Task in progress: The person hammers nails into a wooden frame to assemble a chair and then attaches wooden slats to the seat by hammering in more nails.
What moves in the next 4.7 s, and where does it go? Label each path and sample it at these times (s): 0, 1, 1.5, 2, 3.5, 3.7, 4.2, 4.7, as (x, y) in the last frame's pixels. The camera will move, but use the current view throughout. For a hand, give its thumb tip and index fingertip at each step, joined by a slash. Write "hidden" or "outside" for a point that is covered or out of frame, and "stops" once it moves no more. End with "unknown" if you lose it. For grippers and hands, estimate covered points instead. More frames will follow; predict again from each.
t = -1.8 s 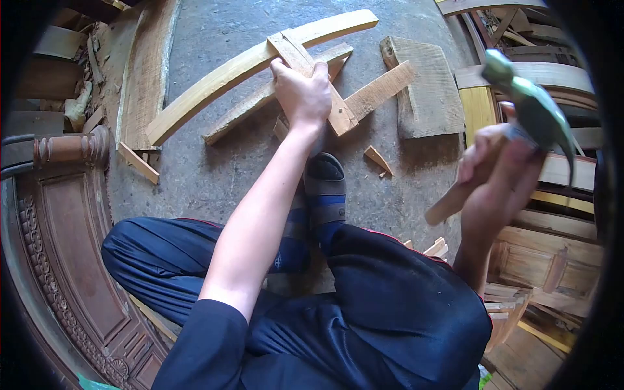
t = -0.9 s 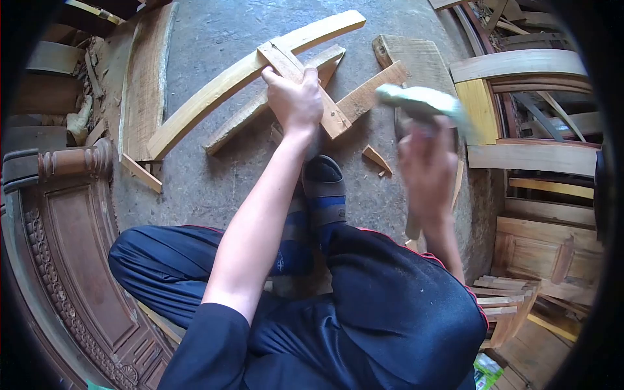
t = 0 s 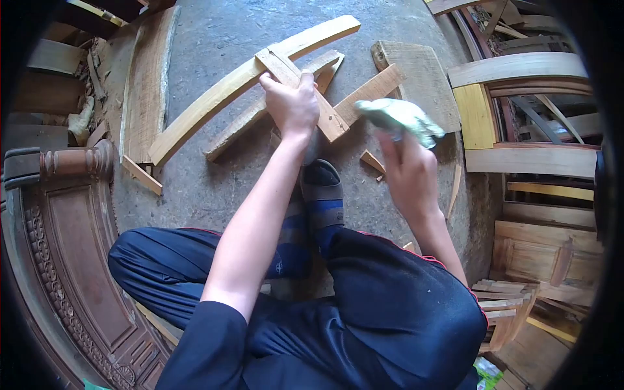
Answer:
claw hammer with wooden handle: (405, 141) (402, 166) (383, 178) (389, 181) stops
wooden chair frame: (288, 86) (278, 93) (278, 93) (274, 87) (312, 35) (319, 42) (349, 56) (350, 58)
thick grey wooden block: (312, 148) (292, 146) (241, 184) (238, 176) (261, 170) stops
left hand: (306, 70)/(280, 71) (291, 174)/(272, 120) (233, 211)/(241, 156) (287, 200)/(295, 163) (208, 20)/(181, 16) (283, 105)/(254, 72) (317, 121)/(298, 92) (310, 125)/(285, 92)
right hand: (377, 139)/(387, 132) (391, 146)/(397, 140) (381, 168)/(391, 151) (300, 103)/(322, 82) (380, 30)/(370, 39) (387, 41)/(374, 45) (406, 72)/(388, 75) (423, 112)/(404, 97)

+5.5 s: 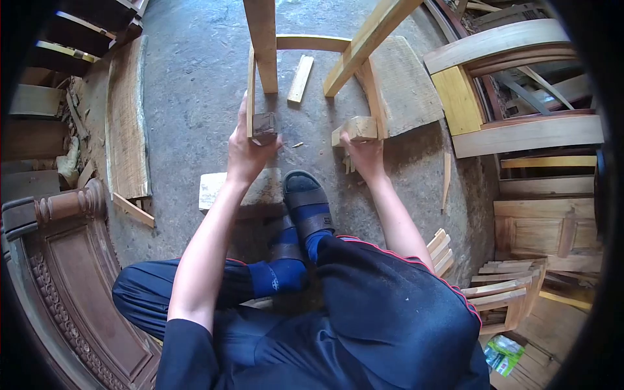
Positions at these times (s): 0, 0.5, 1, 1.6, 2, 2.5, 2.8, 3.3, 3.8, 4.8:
claw hammer with wooden handle: (351, 164) (351, 164) (351, 164) (351, 164) (351, 164) (351, 164) (351, 164) (351, 164) (371, 173) (342, 109)
wooden chair frame: (312, 73) (309, 67) (230, 76) (225, 81) (250, 75) (230, 102) (227, 106) (225, 106) (227, 113) (224, 116)
thick grey wooden block: (241, 193) (241, 193) (242, 193) (238, 195) (218, 135) (232, 149) (224, 154) (217, 166) stops
left hand: (280, 139)/(248, 96) (277, 134)/(252, 106) (268, 206)/(244, 162) (254, 210)/(235, 171) (230, 149)/(189, 121) (241, 176)/(209, 130) (235, 184)/(199, 133) (237, 100)/(224, 98) (234, 103)/(227, 93) (230, 107)/(225, 96)
right hand: (341, 133)/(353, 126) (339, 131)/(367, 99) (287, 105)/(300, 41) (245, 79)/(240, 36) (267, 75)/(265, 30) (278, 129)/(240, 110) (275, 136)/(234, 114) (270, 155)/(233, 120) (368, 182)/(376, 168) (296, 153)/(302, 136)

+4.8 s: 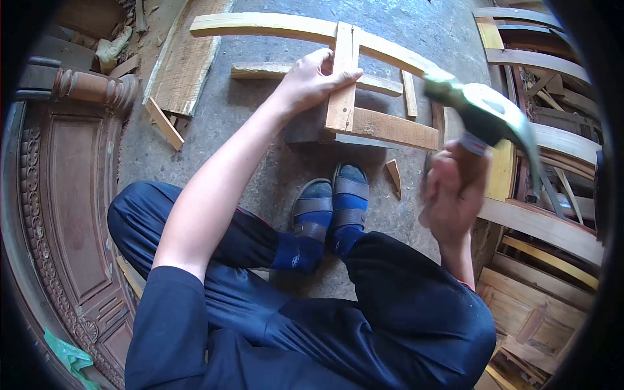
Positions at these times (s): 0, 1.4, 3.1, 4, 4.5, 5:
claw hammer with wooden handle: (471, 144) (499, 166) (428, 190) stops
wooden chair frame: (343, 80) (344, 82) (356, 77) (408, 70) (439, 92) (431, 93)
left hand: (359, 77)/(348, 63) (356, 79)/(345, 70) (372, 16)/(377, 24) (406, 102)/(371, 78) (398, 121)/(388, 80) (393, 125)/(382, 74)
right hand: (441, 159)/(443, 147) (446, 168)/(451, 161) (415, 113)/(441, 85) (470, 64)/(484, 51) (448, 145)/(469, 148) (430, 147)/(456, 143)

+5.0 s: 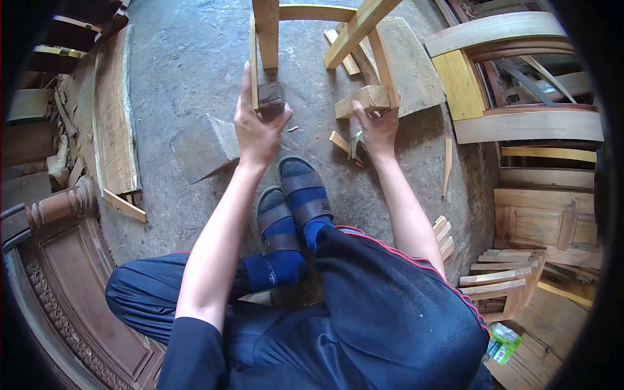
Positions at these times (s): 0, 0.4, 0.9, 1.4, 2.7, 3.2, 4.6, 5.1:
wooden chair frame: (317, 49) (319, 50) (317, 52) (314, 57) (321, 52) (319, 48) (327, 15) (327, 15)
slatted wooden seat panel: (442, 239) (442, 239) (442, 239) (442, 239) (442, 239) (442, 239) (446, 252) (506, 197)
left hand: (290, 108)/(248, 67) (288, 109)/(249, 68) (289, 111)/(250, 68) (286, 114)/(247, 70) (289, 121)/(249, 91) (290, 135)/(249, 112) (365, 186)/(361, 182) (405, 167)/(392, 144)
right hand: (352, 104)/(383, 84) (345, 110)/(357, 101) (341, 106)/(350, 101) (346, 110)/(364, 105) (342, 123)/(351, 119) (336, 131)/(349, 118) (441, 252)/(437, 247) (498, 231)/(508, 222)

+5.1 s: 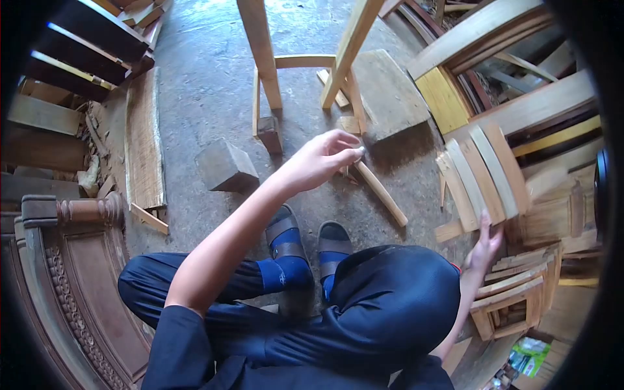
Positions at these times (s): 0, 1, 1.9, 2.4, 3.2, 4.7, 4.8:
slatted wooden seat panel: (483, 178) (309, 108) (308, 103) (307, 103) (308, 103) (297, 95) (297, 95)
left hand: (361, 154)/(356, 144) (283, 144)/(284, 139) (279, 139)/(283, 140) (278, 138)/(282, 139) (273, 137)/(280, 141) (255, 88)/(252, 89) (254, 88)/(251, 87)
right hand: (486, 215)/(497, 206) (346, 77)/(344, 66) (347, 121)/(356, 104) (345, 121)/(355, 105) (354, 116)/(364, 104) (346, 107)/(338, 116) (347, 107)/(336, 116)

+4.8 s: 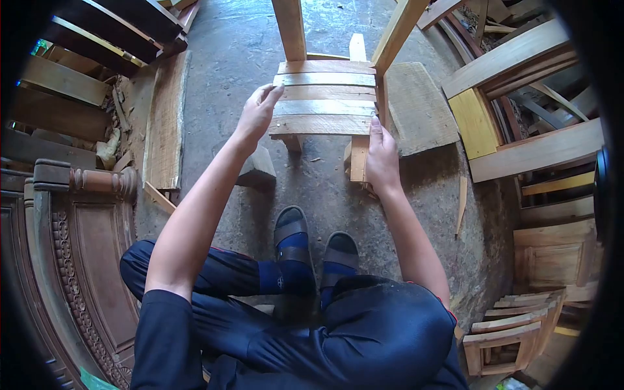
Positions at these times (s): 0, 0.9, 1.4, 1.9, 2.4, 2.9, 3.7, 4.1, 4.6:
slatted wooden seat panel: (325, 98) (323, 98) (322, 100) (322, 99) (321, 100) (327, 164) (310, 153) (313, 158) (332, 104)
left hand: (280, 86)/(278, 84) (283, 90)/(276, 82) (283, 92)/(274, 85) (273, 87)/(275, 81) (271, 87)/(273, 84) (257, 126)/(277, 144) (249, 100)/(264, 109) (262, 45)/(261, 22) (281, 154)/(268, 110)
right hand: (375, 119)/(363, 127) (365, 124)/(380, 119) (352, 144)/(370, 137) (345, 143)/(370, 124) (351, 144)/(368, 123) (395, 188)/(393, 161) (399, 130)/(377, 127) (375, 178)/(365, 170) (359, 145)/(355, 142)

